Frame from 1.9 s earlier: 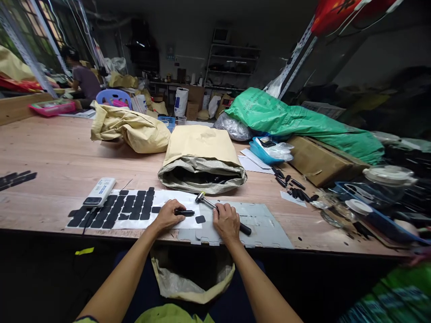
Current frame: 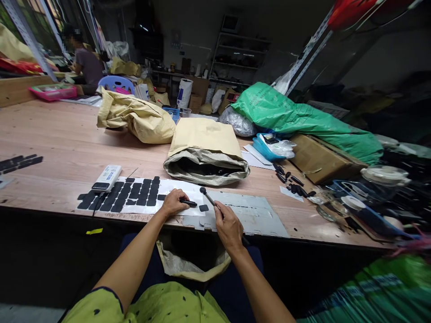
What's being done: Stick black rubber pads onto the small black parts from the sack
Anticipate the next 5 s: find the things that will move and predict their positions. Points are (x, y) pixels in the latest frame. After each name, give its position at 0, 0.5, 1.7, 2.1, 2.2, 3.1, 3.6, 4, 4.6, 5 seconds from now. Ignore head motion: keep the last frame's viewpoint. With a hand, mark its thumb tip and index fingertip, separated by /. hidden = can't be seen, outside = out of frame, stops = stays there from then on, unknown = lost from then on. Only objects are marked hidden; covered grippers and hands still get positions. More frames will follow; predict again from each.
small hammer with black handle: (222, 215) (225, 205) (225, 205) (224, 204) (224, 204) (227, 206) (210, 219) (215, 221) (225, 206) (225, 205)
left hand: (187, 205)/(189, 202) (190, 201)/(188, 202) (194, 168)/(189, 172) (190, 169)/(185, 170) (189, 171)/(186, 172) (188, 205)/(188, 202) (188, 205)/(188, 202) (189, 205)/(189, 202) (189, 204)/(188, 202) (189, 197)/(187, 203)
right hand: (217, 208)/(214, 201) (218, 199)/(217, 196) (217, 199)/(217, 196) (218, 199)/(217, 196) (217, 199)/(218, 196) (219, 199)/(217, 196) (206, 213)/(201, 209) (210, 214)/(206, 210) (219, 199)/(217, 196) (218, 199)/(218, 196)

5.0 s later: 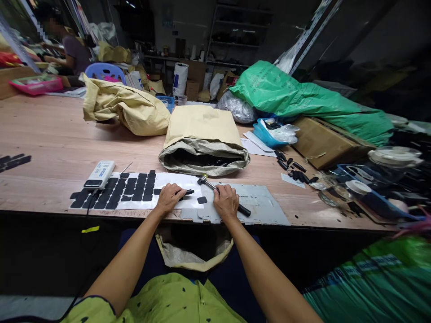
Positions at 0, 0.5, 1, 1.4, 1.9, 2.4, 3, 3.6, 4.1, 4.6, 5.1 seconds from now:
small hammer with black handle: (224, 196) (224, 196) (224, 195) (223, 195) (222, 194) (223, 194) (223, 194) (224, 196) (222, 204) (211, 227) (215, 228)
small black oblong part: (186, 193) (191, 208) hidden hidden hidden hidden hidden hidden hidden hidden hidden
small black oblong part: hidden hidden hidden hidden hidden hidden (192, 192) (188, 200) stops
left hand: (185, 190)/(185, 196) (193, 213)/(193, 211) (197, 253)/(200, 240) (192, 172)/(192, 170) (185, 153)/(183, 153) unknown
right hand: (216, 191)/(216, 188) (216, 191)/(216, 188) (215, 191)/(216, 188) (215, 191)/(216, 188) (215, 190)/(216, 188) (215, 190)/(216, 188) (216, 190)/(217, 188) (215, 190)/(216, 187) (217, 196)/(213, 196) (206, 218)/(200, 205) (211, 219)/(205, 206)

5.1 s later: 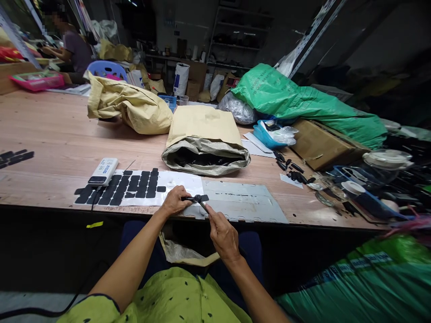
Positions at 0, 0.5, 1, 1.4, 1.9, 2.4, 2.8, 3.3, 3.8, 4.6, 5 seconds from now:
small hammer with black handle: (217, 224) (230, 193) (228, 191) (228, 192) (229, 192) (229, 191) (228, 192) (222, 205) (213, 211) (228, 194) (226, 191)
small black oblong part: (189, 198) (190, 200) (204, 231) (197, 255) hidden hidden hidden hidden hidden hidden hidden
small black oblong part: hidden hidden hidden hidden hidden (184, 161) (188, 193) stops
left hand: (190, 202)/(193, 199) (191, 202)/(191, 200) (205, 231)/(203, 228) (195, 259)/(195, 255) (206, 228)/(210, 224) (186, 164)/(183, 163) (190, 196)/(189, 192) (190, 195)/(190, 192) (189, 197)/(188, 193) (188, 196)/(189, 193) (191, 194)/(189, 194)
right hand: (214, 216)/(207, 204) (222, 186)/(219, 182) (221, 186)/(219, 182) (221, 186)/(219, 183) (221, 186)/(219, 182) (220, 186)/(219, 182) (220, 187)/(219, 183) (216, 195)/(212, 191) (207, 201)/(201, 194) (219, 187)/(216, 182) (217, 186)/(216, 182)

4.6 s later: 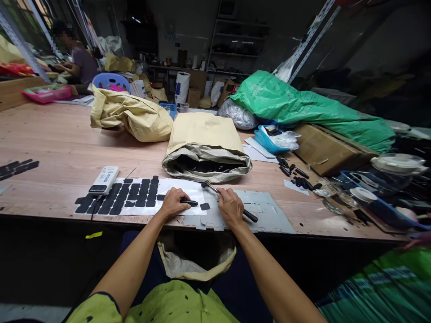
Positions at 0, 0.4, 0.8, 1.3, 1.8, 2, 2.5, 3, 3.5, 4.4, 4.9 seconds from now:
small hammer with black handle: (229, 202) (228, 199) (227, 198) (227, 199) (226, 198) (227, 199) (227, 198) (229, 202) (218, 218) (230, 200) (226, 197)
small black oblong part: (189, 202) (188, 200) (200, 237) hidden hidden hidden hidden hidden hidden hidden hidden
left hand: (189, 204)/(190, 201) (191, 202)/(189, 202) (202, 241)/(201, 236) (205, 240)/(204, 233) (185, 167)/(179, 168) (182, 169)/(178, 167) (192, 206)/(194, 202) stops
right hand: (220, 194)/(217, 189) (218, 193)/(217, 189) (218, 193)/(218, 190) (218, 193)/(218, 191) (217, 193)/(218, 191) (218, 193)/(218, 191) (218, 193)/(218, 191) (218, 194)/(218, 193) (207, 210)/(201, 201) (219, 192)/(216, 188) (217, 191)/(216, 187)

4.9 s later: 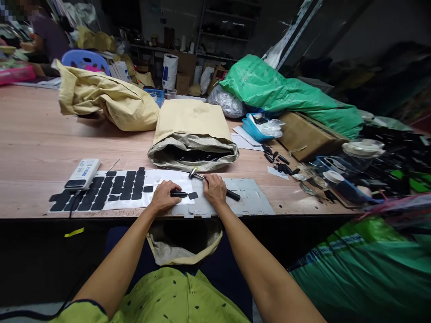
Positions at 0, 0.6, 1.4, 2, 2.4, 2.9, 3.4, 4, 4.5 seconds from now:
small hammer with black handle: (214, 186) (215, 185) (215, 185) (215, 185) (215, 184) (215, 185) (215, 185) (211, 199) (205, 206)
small black oblong part: (179, 194) (187, 238) hidden hidden hidden hidden hidden hidden hidden
small black oblong part: hidden hidden hidden hidden (184, 181) (181, 192) stops
left hand: (180, 198)/(181, 192) (190, 241)/(188, 244) (202, 239)/(202, 247) (188, 156)/(183, 156) (186, 183)/(184, 181) (183, 196)/(181, 191) stops
right hand: (205, 180)/(204, 177) (205, 180)/(205, 177) (205, 181)/(205, 177) (205, 181)/(205, 177) (205, 180)/(205, 177) (205, 181)/(205, 177) (205, 179)/(204, 176) (201, 193)/(198, 189) (195, 198)/(191, 193)

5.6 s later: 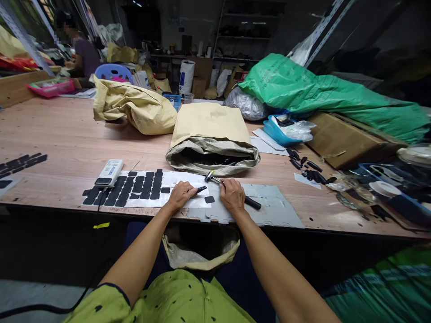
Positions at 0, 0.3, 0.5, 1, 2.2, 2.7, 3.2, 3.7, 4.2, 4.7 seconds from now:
small hammer with black handle: (233, 191) (232, 191) (232, 190) (231, 190) (232, 190) (232, 191) (234, 194) (222, 211) (226, 215) (234, 197)
small black oblong part: (198, 190) (201, 195) (216, 253) hidden hidden hidden hidden hidden hidden hidden
left hand: (196, 189)/(195, 196) (200, 197)/(201, 200) (215, 254)/(214, 252) (194, 244)/(193, 243) (188, 148)/(183, 145) (196, 196)/(199, 192) (194, 199)/(195, 187) (194, 200)/(195, 185) (195, 200)/(197, 196) (194, 201)/(196, 197)
right hand: (221, 185)/(220, 182) (220, 185)/(221, 182) (220, 185)/(221, 182) (220, 185)/(221, 182) (221, 185)/(221, 183) (221, 185)/(221, 183) (221, 186)/(219, 181) (210, 202)/(204, 194) (215, 203)/(210, 195) (222, 188)/(219, 184)

